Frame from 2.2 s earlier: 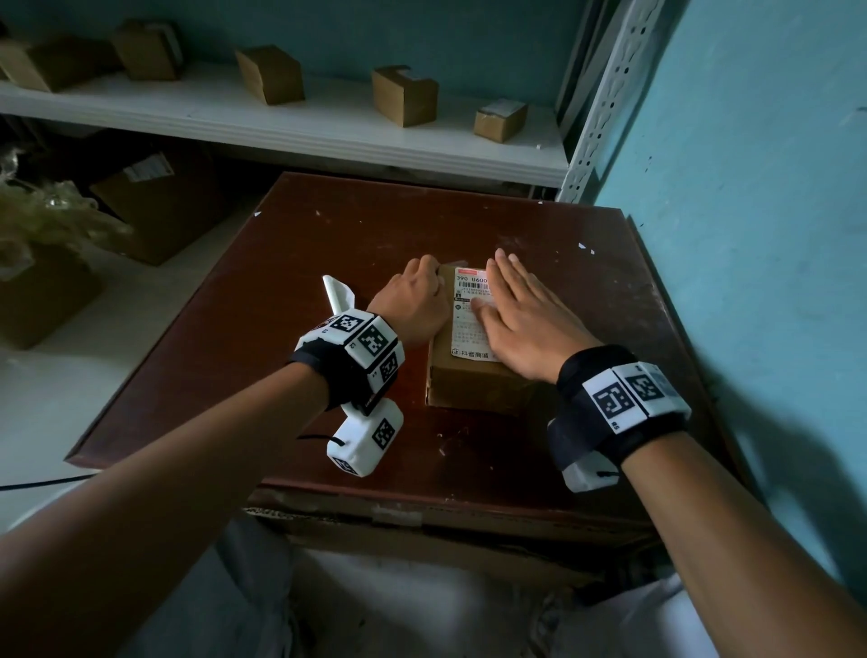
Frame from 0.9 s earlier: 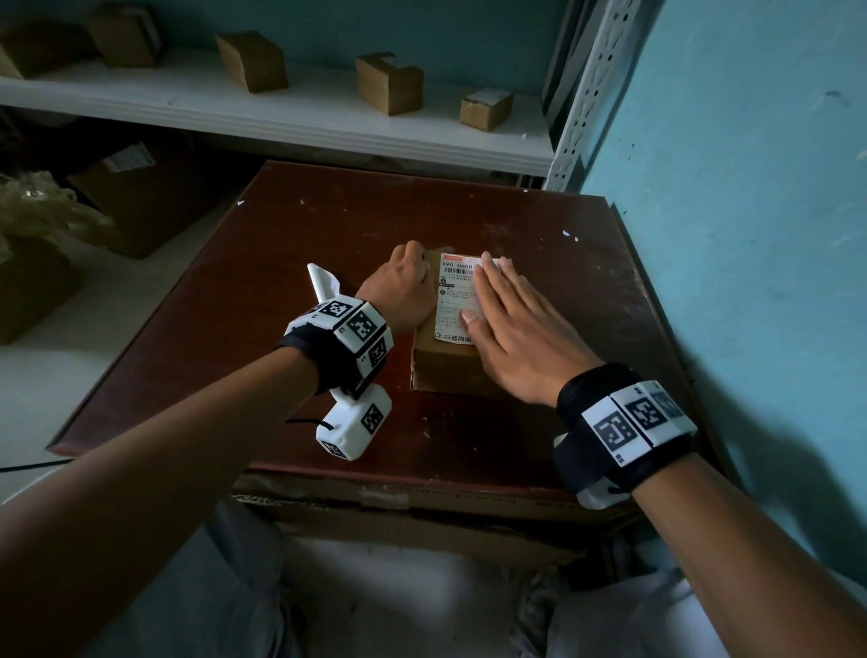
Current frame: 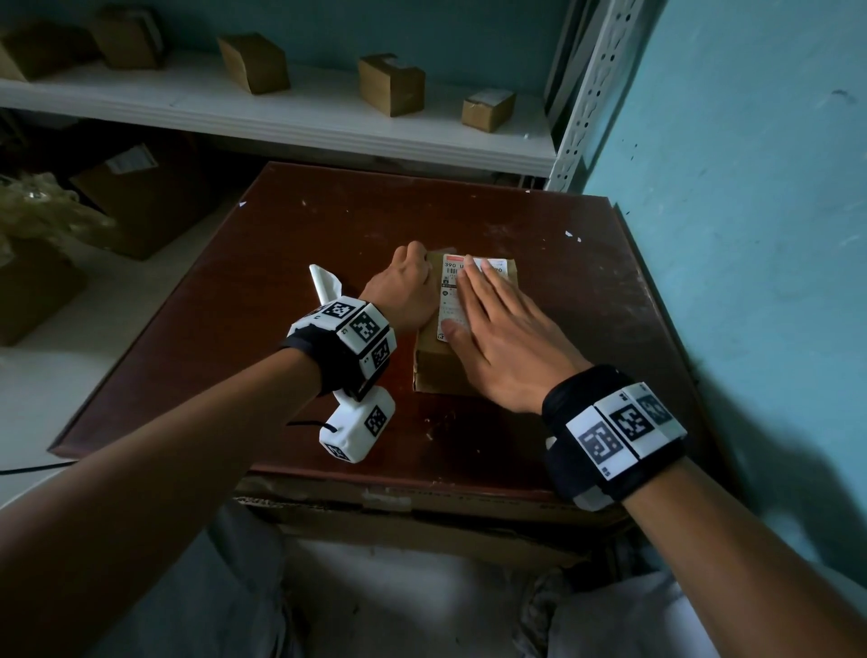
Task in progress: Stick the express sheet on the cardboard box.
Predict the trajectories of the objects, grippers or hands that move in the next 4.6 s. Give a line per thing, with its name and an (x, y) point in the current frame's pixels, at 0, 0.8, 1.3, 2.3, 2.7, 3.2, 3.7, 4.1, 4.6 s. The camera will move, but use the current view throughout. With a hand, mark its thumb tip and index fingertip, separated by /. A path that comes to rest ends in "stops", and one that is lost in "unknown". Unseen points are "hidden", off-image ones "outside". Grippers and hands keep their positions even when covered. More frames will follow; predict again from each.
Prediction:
right hand: (448, 322)/(463, 269) (432, 323)/(446, 267) (422, 322)/(435, 265) (385, 341)/(431, 267) (396, 344)/(435, 269) (401, 349)/(448, 268) (425, 357)/(474, 276) (438, 363)/(486, 279) (441, 355)/(489, 279)

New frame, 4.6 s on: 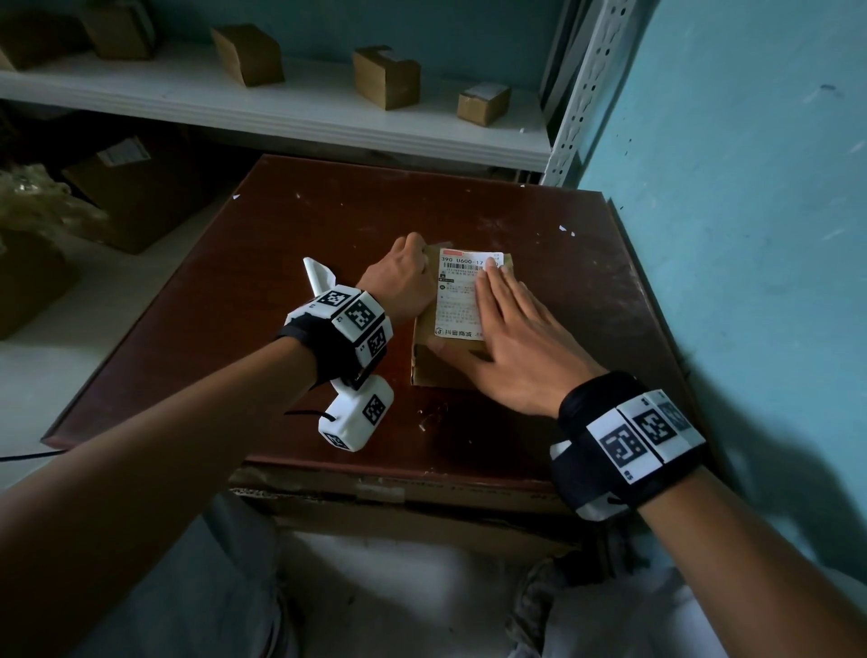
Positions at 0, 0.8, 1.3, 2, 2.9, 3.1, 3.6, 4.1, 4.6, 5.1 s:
left hand: (428, 253)/(427, 254) (431, 255)/(426, 252) (432, 258)/(427, 255) (437, 262)/(428, 252) (441, 271)/(426, 254) (441, 267)/(427, 255) (435, 255)/(427, 255) (436, 256)/(426, 257) (431, 252)/(426, 255) (426, 250)/(427, 251)
right hand: (433, 346)/(482, 271) (436, 309)/(486, 256) (436, 297)/(484, 250) (435, 273)/(477, 245) (438, 278)/(476, 243) (440, 283)/(476, 247) (442, 311)/(478, 260) (442, 335)/(477, 273) (430, 334)/(468, 271) (407, 322)/(448, 264)

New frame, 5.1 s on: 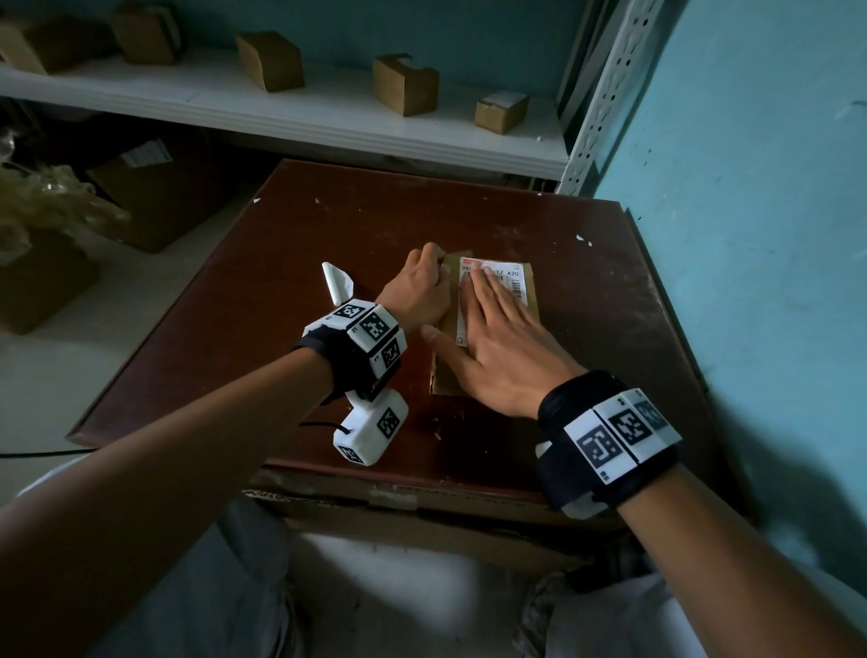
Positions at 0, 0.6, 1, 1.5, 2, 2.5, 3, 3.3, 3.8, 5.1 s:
left hand: (446, 259)/(446, 259) (450, 276)/(446, 263) (453, 275)/(449, 264) (453, 274)/(446, 262) (455, 262)/(448, 265) (455, 258)/(450, 265) (457, 260)/(448, 266) (455, 259)/(448, 265) (454, 258)/(447, 263) (459, 266)/(450, 264)
right hand: (428, 331)/(468, 273) (432, 305)/(465, 264) (433, 294)/(464, 262) (443, 288)/(472, 257) (463, 285)/(490, 255) (469, 291)/(500, 253) (475, 303)/(504, 261) (477, 316)/(506, 267) (464, 324)/(497, 272) (484, 292)/(503, 259)

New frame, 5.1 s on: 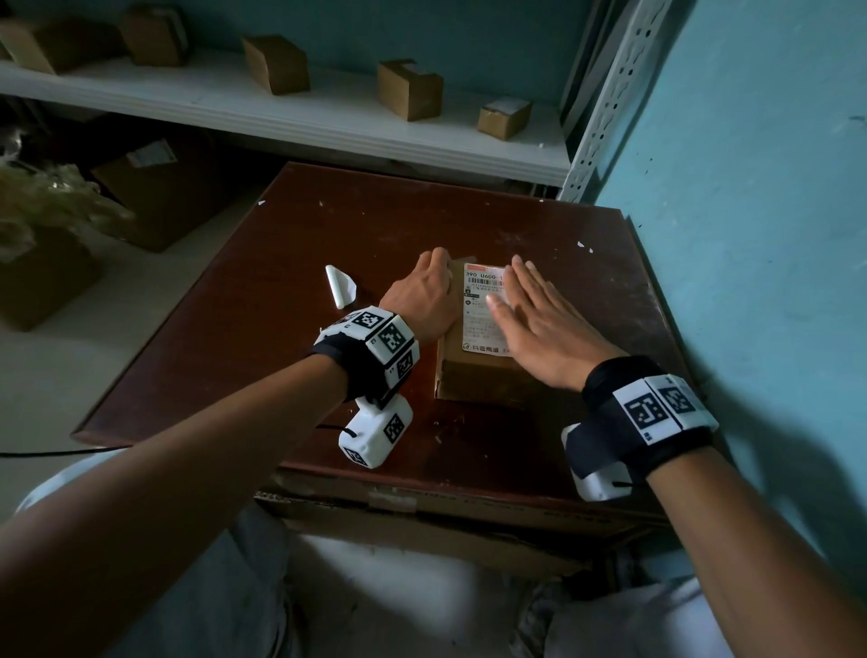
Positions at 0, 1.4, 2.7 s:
left hand: (461, 272)/(453, 269) (460, 265)/(454, 271) (439, 253)/(439, 259)
right hand: (487, 297)/(505, 265) (505, 318)/(525, 274) (513, 290)/(496, 278)

